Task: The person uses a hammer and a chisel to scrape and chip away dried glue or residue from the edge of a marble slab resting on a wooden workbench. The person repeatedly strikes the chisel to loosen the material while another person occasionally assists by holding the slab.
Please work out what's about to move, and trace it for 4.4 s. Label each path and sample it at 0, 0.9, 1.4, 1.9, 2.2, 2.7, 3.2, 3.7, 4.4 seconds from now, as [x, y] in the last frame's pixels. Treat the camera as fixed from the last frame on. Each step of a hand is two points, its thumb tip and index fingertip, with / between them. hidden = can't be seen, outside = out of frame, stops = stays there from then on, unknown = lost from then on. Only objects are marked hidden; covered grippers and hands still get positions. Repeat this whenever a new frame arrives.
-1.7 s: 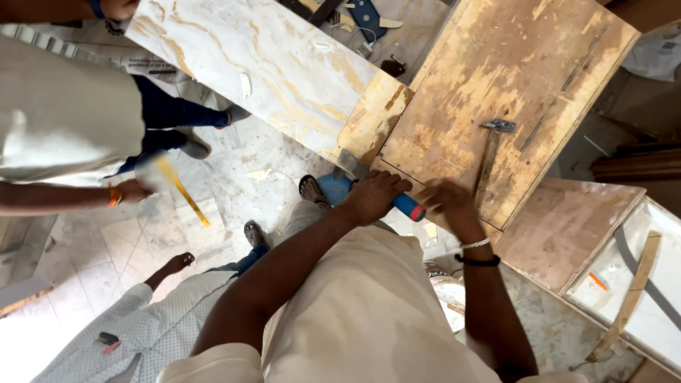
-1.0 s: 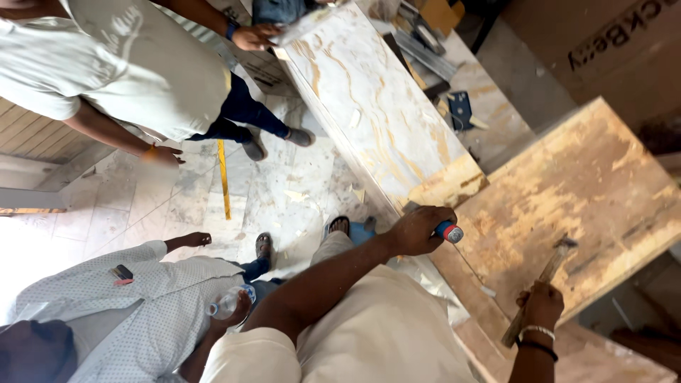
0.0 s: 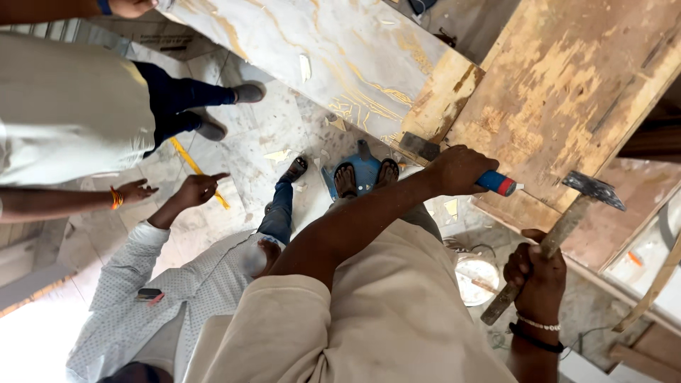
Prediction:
chisel with blue and red handle: [481, 177] [474, 176] [474, 177] [470, 180] [467, 177] [429, 155] [445, 175] [418, 134] [416, 97]
wooden-handled hammer: [558, 234] [537, 250] [520, 255] [533, 256] [506, 242] [537, 257] [517, 225] [483, 176] [492, 134]
left hand: [484, 191]/[489, 176] [477, 191]/[480, 176] [477, 190]/[479, 176] [470, 191]/[473, 176] [465, 190]/[469, 176] [430, 161]/[435, 150] [452, 186]/[459, 170] [442, 147]/[432, 132] [436, 101]/[422, 97]
right hand: [536, 245]/[525, 236] [522, 257]/[515, 244] [524, 254]/[515, 244] [534, 256]/[527, 248] [502, 243]/[493, 241] [534, 258]/[524, 251] [511, 226]/[501, 221] [477, 175]/[469, 174] [481, 133]/[476, 143]

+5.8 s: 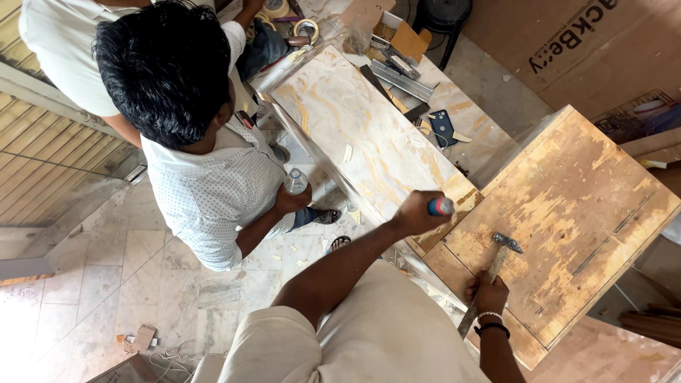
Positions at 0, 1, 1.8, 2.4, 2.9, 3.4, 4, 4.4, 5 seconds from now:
chisel with blue and red handle: [435, 206] [399, 144] [408, 193] [413, 190] [416, 193] [415, 189] stops
wooden-handled hammer: [493, 271] [497, 262] [502, 261] [502, 259] [505, 261] [507, 259] [501, 257] stops
left hand: [450, 218]/[445, 210] [415, 136]/[384, 116] [410, 162]/[369, 162] [413, 167]/[371, 161] [417, 169]/[372, 161] [417, 169]/[374, 152] stops
right hand: [483, 268]/[477, 276] [487, 260]/[482, 269] [493, 257]/[488, 267] [493, 256]/[487, 267] [494, 259]/[489, 269] [495, 258]/[489, 269] [492, 256]/[487, 266] stops

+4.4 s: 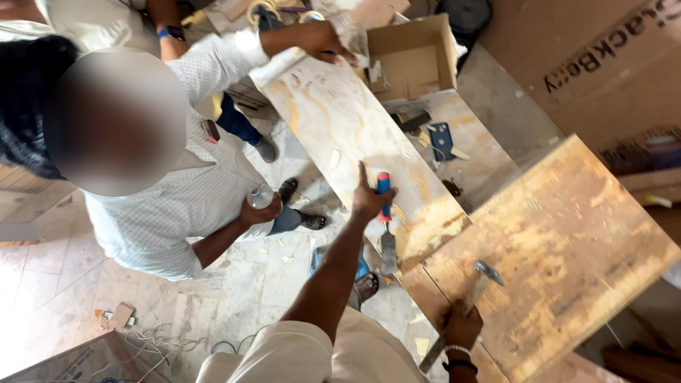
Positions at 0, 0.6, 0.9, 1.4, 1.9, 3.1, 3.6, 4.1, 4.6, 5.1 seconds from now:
wooden-handled hammer: [469, 301] [468, 304] [467, 306] [468, 310] [465, 303] hidden hidden [480, 285] [468, 298] [462, 296]
left hand: [394, 193]/[353, 164] [394, 194]/[355, 164] [393, 196]/[353, 165] [394, 197]/[356, 167] [395, 191]/[367, 169] [316, 121]/[277, 90] [318, 118]/[275, 94] [341, 147]/[311, 128] [376, 187]/[346, 166] [387, 210]/[374, 200]

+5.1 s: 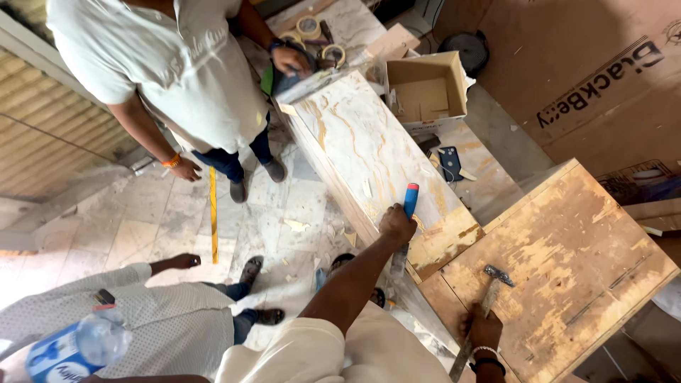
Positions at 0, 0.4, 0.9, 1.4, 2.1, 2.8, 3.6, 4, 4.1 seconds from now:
chisel with blue and red handle: [406, 217] [424, 231] [465, 301] [482, 325] [498, 305] [499, 304] [490, 298] [496, 296] [496, 293]
wooden-handled hammer: [486, 305] [487, 312] [498, 340] outside outside outside [504, 378] outside outside
left hand: [412, 220]/[399, 211] [441, 237]/[426, 235] [481, 315]/[470, 302] [484, 333]/[481, 323] [498, 309]/[496, 303] [498, 307]/[495, 302] [485, 302]/[490, 299] [494, 297]/[493, 293] [495, 296]/[494, 292]
right hand: [475, 301]/[470, 312] [476, 305]/[471, 317] [490, 338]/[483, 333] outside/[504, 382] outside outside [511, 381]/[500, 376] outside/[524, 379] outside

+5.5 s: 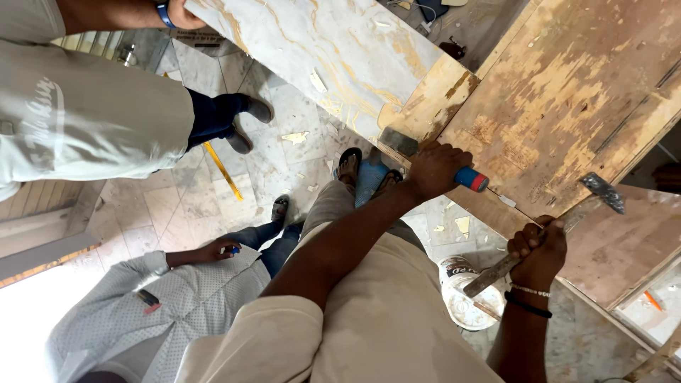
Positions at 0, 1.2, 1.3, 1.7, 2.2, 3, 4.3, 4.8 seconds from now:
chisel with blue and red handle: [458, 173] [457, 152] [457, 152] [457, 157] [452, 161] [394, 156] [431, 167] [434, 156]
wooden-handled hammer: [561, 224] [508, 206] [559, 218] [527, 223] [534, 219] [542, 234] [474, 269] [448, 243]
left hand: [463, 172]/[464, 166] [459, 156]/[460, 147] [457, 156]/[459, 148] [457, 155]/[459, 150] [453, 161]/[455, 153] [400, 158]/[402, 153] [441, 174]/[439, 165] [438, 165]/[436, 155]
right hand: [563, 220]/[541, 223] [506, 213]/[504, 211] [550, 216]/[544, 215] [514, 221]/[506, 217] [528, 218]/[517, 219] [541, 225]/[528, 228] [472, 265]/[455, 266] [457, 245]/[443, 245]

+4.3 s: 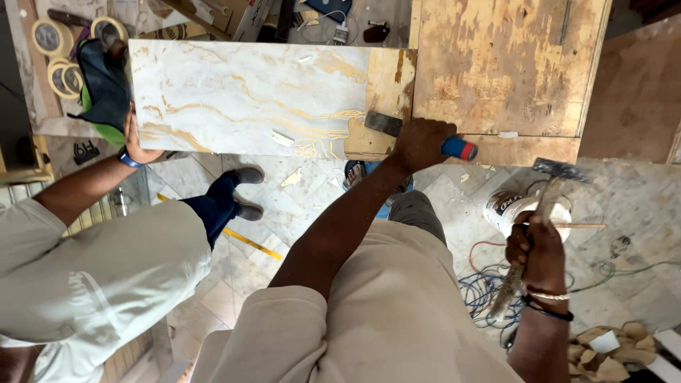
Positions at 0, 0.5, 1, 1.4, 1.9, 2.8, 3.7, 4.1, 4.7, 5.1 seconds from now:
chisel with blue and red handle: [444, 145] [441, 133] [442, 129] [440, 131] [439, 137] [416, 124] [395, 143] [425, 141] [467, 96] [471, 94]
wooden-handled hammer: [541, 217] [500, 203] [587, 209] [577, 208] [505, 197] [511, 203] [432, 158] [447, 152] [481, 103] [484, 101]
left hand: [457, 146]/[450, 139] [449, 138]/[443, 131] [447, 137]/[441, 129] [441, 139]/[439, 131] [439, 142]/[440, 133] [429, 133]/[425, 120] [392, 113]/[394, 126] [401, 118]/[398, 118] [401, 46]/[388, 40] [402, 47]/[383, 54]
right hand: [536, 214]/[520, 224] [510, 200]/[497, 207] [576, 203]/[565, 204] [567, 200]/[557, 201] [502, 195]/[492, 195] [503, 200]/[497, 203] [420, 162]/[415, 156] [439, 150]/[433, 156] [464, 109]/[476, 110] [466, 105]/[481, 107]

